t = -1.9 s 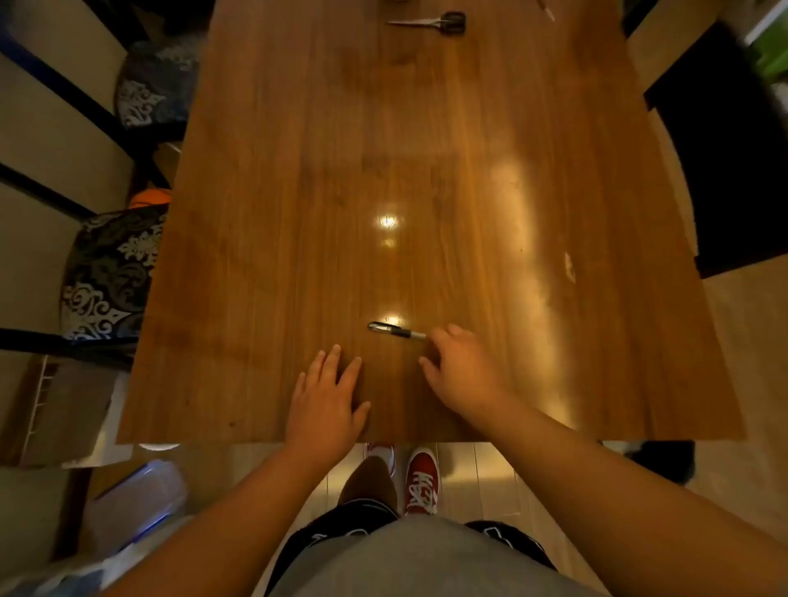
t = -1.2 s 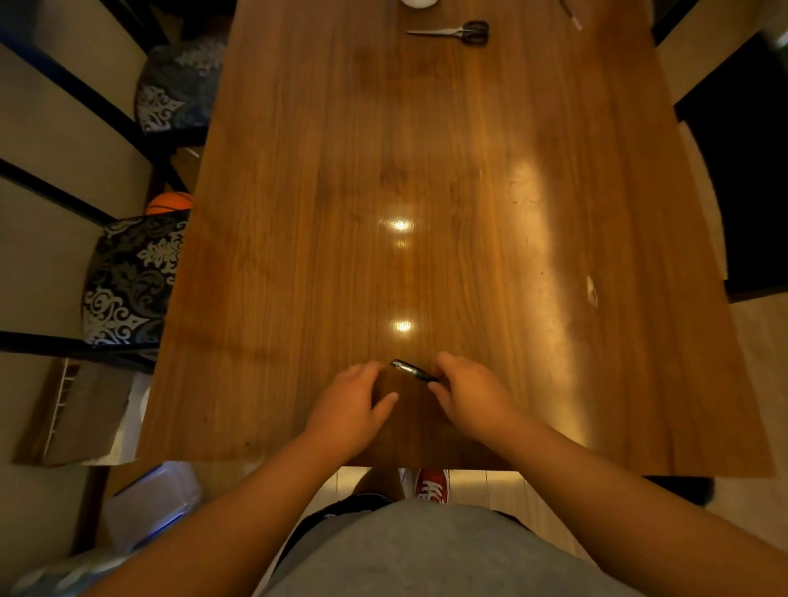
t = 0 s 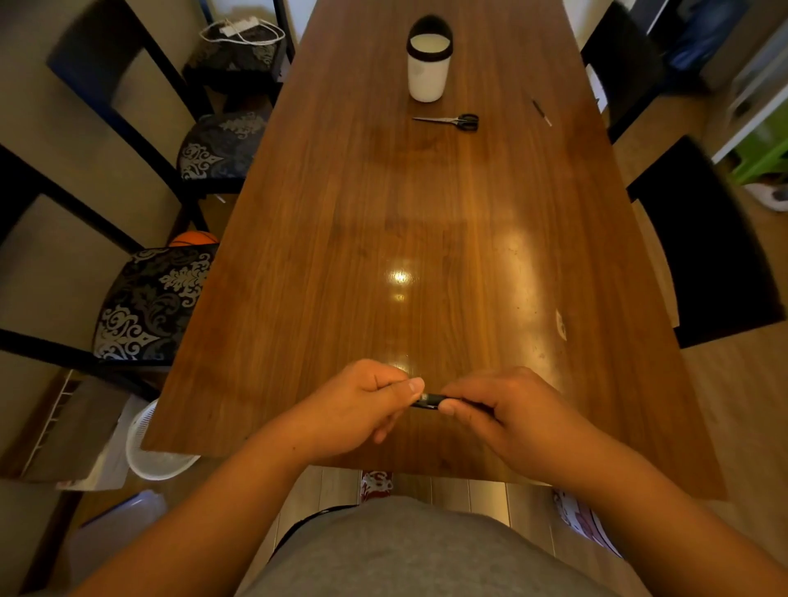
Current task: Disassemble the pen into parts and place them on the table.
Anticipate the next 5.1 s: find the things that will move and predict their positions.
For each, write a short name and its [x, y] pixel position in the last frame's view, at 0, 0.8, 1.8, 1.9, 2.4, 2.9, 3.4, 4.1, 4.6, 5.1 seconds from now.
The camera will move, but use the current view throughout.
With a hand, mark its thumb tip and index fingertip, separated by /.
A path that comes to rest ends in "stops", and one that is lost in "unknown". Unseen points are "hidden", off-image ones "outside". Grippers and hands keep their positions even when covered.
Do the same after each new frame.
clear pen barrel with black grip: [443, 401] [528, 358] [475, 364] [472, 365] [439, 373] [432, 377] [435, 362] [435, 358] stops
pen cap with black clip: [421, 400] [344, 313] [400, 345] [400, 347] [399, 344] stops
small metal pen tip cone: hidden [506, 346] [468, 351] [465, 352] [430, 360] [424, 372] [421, 357] [416, 350] [411, 351] [418, 353]
left hand: [422, 381]/[396, 419] [342, 302]/[331, 332] [394, 351]/[390, 348] [393, 354]/[390, 350] [423, 372]/[432, 356] [426, 361]/[411, 377] [426, 340]/[417, 369] [422, 354]/[427, 349] [414, 354]/[418, 350] [414, 343]/[417, 351]
right hand: [442, 403]/[438, 411] [531, 356]/[518, 379] [475, 364]/[463, 377] [473, 366]/[459, 375] [443, 370]/[428, 386] [436, 375]/[437, 404] [432, 366]/[435, 377] [432, 362]/[433, 368] [431, 359]/[427, 367] [429, 359]/[427, 364]

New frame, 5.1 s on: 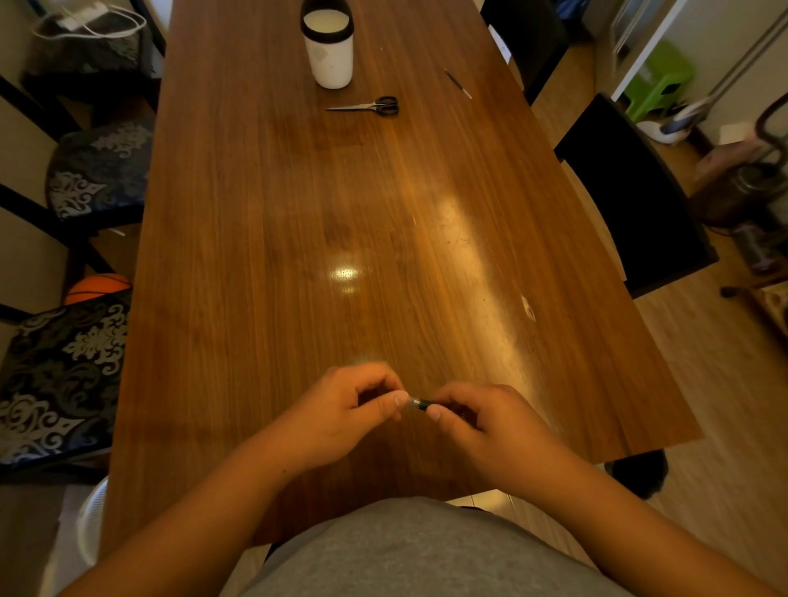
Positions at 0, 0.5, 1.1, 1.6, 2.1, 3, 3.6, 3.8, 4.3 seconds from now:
clear pen barrel with black grip: [425, 405] [432, 407] [431, 417] [436, 417] [429, 417] [426, 402] [431, 409] [434, 412] [441, 415]
small metal pen tip cone: [410, 400] [389, 390] hidden hidden hidden hidden [343, 403] stops
empty clear ink cartridge: hidden [407, 399] [408, 409] [415, 409] [408, 406] [398, 378] [325, 380] [322, 410] [332, 413]
left hand: [406, 396]/[410, 401] [391, 400]/[397, 389] [334, 403]/[335, 404] [344, 414]/[340, 394] [414, 417]/[412, 397] [372, 352]/[379, 353] [308, 336]/[313, 333] [314, 367]/[317, 370] [330, 369]/[326, 378]
right hand: [426, 408]/[423, 410] [432, 410]/[433, 417] [429, 419]/[429, 427] [435, 418]/[434, 428] [428, 419]/[430, 429] [425, 406]/[425, 420] [429, 413]/[422, 418] [432, 415]/[425, 420] [439, 420]/[432, 422]

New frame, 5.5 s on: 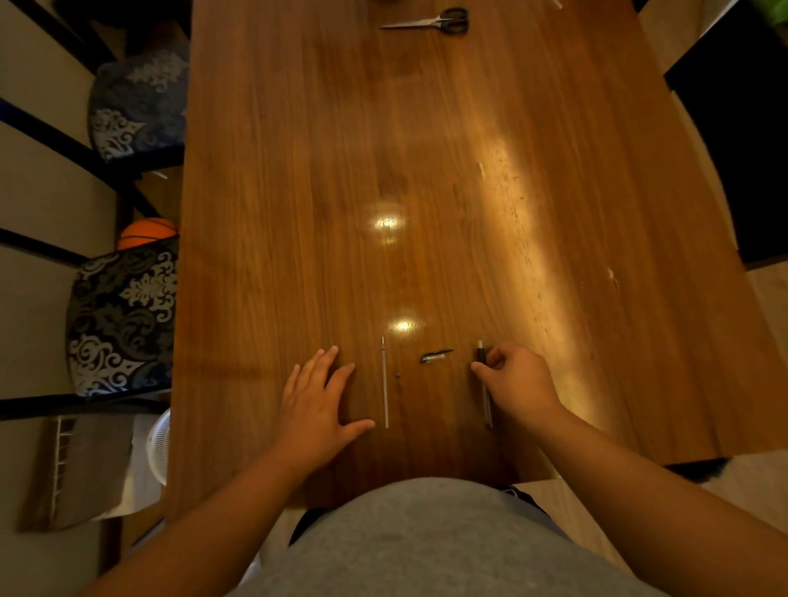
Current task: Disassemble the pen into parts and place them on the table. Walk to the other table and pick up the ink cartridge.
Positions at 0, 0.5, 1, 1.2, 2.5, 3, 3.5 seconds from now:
left hand: [373, 421]/[350, 360] [372, 421]/[350, 360] [484, 506]/[473, 490] [533, 590]/[509, 567] outside outside outside
right hand: [472, 363]/[483, 367] [469, 360]/[486, 371] [583, 489]/[586, 506] outside outside outside outside

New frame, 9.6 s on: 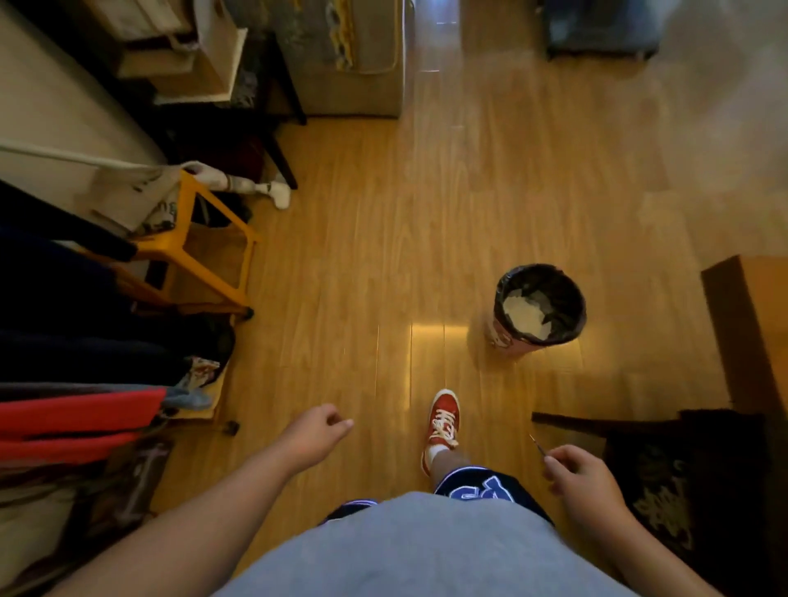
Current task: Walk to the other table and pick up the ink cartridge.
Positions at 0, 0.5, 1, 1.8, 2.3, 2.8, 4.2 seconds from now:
black-filled ink cartridge: [543, 452] [478, 224] [482, 149] [596, 36] [661, 16] [741, 81] outside
left hand: [352, 422]/[344, 429] [329, 339]/[324, 347] [320, 200]/[313, 208] [446, 52]/[441, 56] outside [701, 4]/outside outside
right hand: [546, 457]/[538, 463] [482, 234]/[476, 239] [486, 163]/[482, 168] [592, 57]/[587, 57] [651, 45]/[646, 37] [714, 112]/[713, 102] outside

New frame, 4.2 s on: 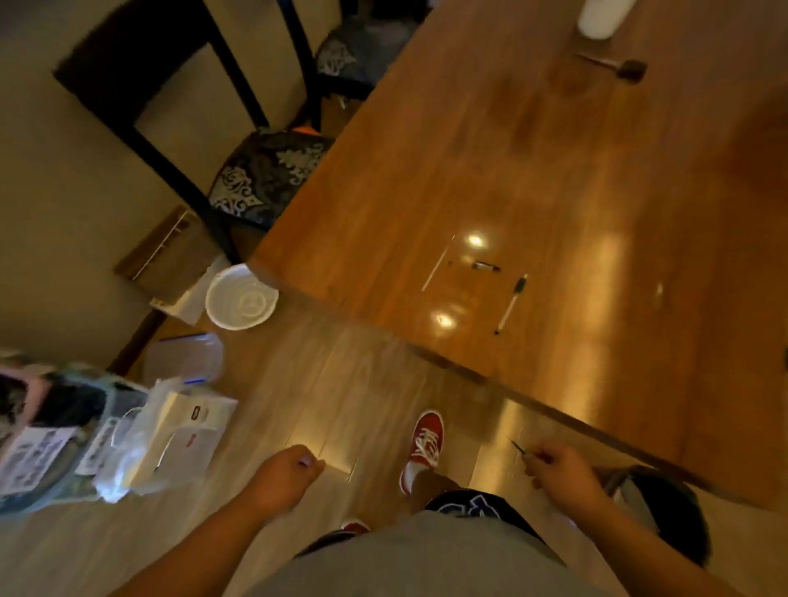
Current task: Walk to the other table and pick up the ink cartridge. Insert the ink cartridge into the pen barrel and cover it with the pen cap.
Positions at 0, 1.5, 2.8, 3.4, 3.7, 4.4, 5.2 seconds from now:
clear pen barrel with black grip: [511, 304] [519, 289] [582, 255] [583, 255] [576, 260] [531, 256] [405, 248]
black-filled ink cartridge: [523, 452] [591, 274] [656, 230] [654, 229] [632, 233] [560, 235] [424, 225]
left hand: [322, 465]/[314, 478] [513, 288]/[506, 289] [571, 254]/[590, 258] [572, 252]/[588, 256] [568, 255]/[580, 262] [524, 254]/[535, 261] [397, 248]/[408, 251]
right hand: [530, 462]/[523, 471] [590, 272]/[586, 271] [679, 222]/[683, 221] [671, 222]/[670, 221] [644, 228]/[649, 218] [544, 254]/[548, 244] [453, 257]/[457, 251]

